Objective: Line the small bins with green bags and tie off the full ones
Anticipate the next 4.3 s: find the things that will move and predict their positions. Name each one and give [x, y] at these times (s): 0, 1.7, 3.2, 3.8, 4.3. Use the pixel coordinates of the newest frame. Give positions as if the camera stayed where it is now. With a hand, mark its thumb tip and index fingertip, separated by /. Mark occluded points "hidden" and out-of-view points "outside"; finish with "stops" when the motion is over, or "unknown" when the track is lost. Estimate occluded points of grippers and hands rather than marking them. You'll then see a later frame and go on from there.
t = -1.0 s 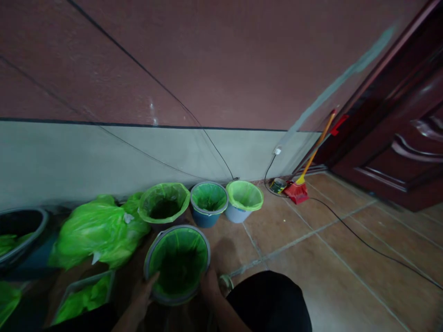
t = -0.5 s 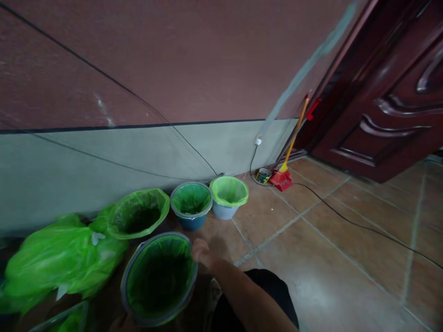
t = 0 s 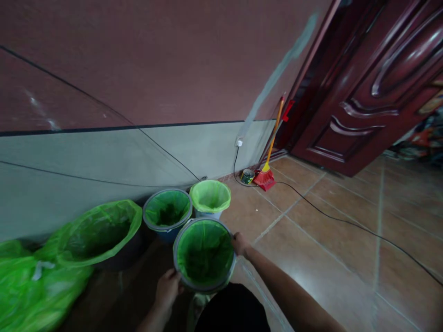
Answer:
blue bin with green liner and grey rim: [204, 255] [238, 224] [237, 232] hidden hidden
left hand: [185, 270]/[182, 270] [209, 204]/[209, 205] [107, 274]/[114, 269] unknown
right hand: [233, 239]/[234, 243] [247, 245]/[248, 250] [205, 277]/[212, 276] outside outside

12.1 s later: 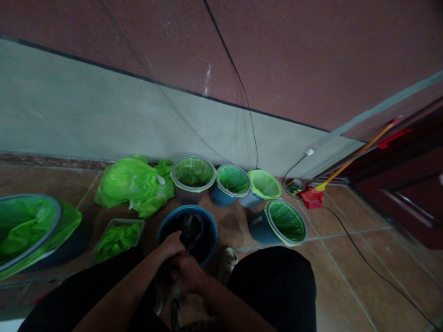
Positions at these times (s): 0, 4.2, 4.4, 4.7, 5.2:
right hand: [172, 273]/[164, 271] outside outside [244, 284]/[239, 269] [272, 255]/[274, 259]

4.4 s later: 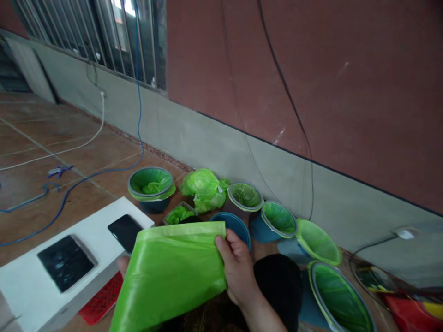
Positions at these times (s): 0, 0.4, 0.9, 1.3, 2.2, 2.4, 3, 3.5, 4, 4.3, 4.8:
roll of green bags: [156, 277] [137, 281] [147, 289] [175, 297] [180, 305] [179, 305] [176, 305] [177, 307] [177, 302] [179, 302] [181, 303]
right hand: [216, 238]/[212, 239] [272, 246]/[270, 246] [301, 287]/[304, 294] [207, 264]/[203, 252] [199, 267]/[196, 271] [194, 269]/[190, 271] [190, 259]/[190, 268] [189, 277]/[196, 282] [200, 265]/[205, 272] [195, 285]/[192, 268] [199, 279]/[193, 268]

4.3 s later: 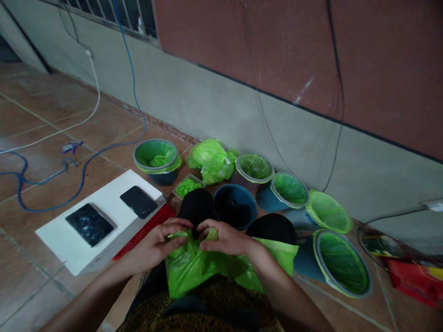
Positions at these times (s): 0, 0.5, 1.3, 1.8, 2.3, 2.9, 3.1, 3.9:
left hand: [189, 239]/[192, 245] [194, 244]/[195, 246] [186, 240]/[191, 242] [190, 239]/[194, 244] [195, 245]/[194, 252] [191, 242]/[193, 242] [194, 262]/[196, 242] [192, 254]/[190, 255]
right hand: [197, 249]/[195, 234] [200, 244]/[195, 234] [201, 247]/[193, 229] [203, 243]/[189, 229] [193, 242]/[190, 233] [196, 254]/[193, 227] [199, 258]/[193, 236] [201, 252]/[202, 245]

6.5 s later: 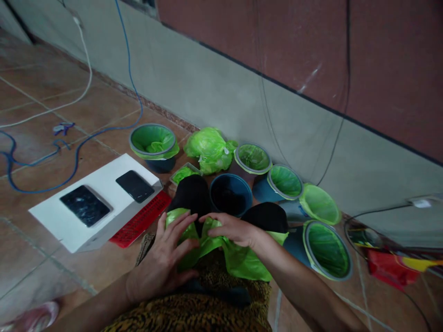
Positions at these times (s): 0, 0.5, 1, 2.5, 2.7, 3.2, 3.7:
left hand: [195, 265]/[198, 248] [190, 248]/[194, 250] [186, 247]/[191, 252] [183, 250]/[192, 247] [188, 257]/[197, 237] [179, 242]/[192, 223] [176, 246]/[194, 223]
right hand: [206, 238]/[198, 224] [198, 253]/[195, 238] [196, 246]/[197, 251] [196, 252]/[201, 253] [202, 243]/[203, 247] [197, 245]/[197, 216] [201, 261]/[196, 248]

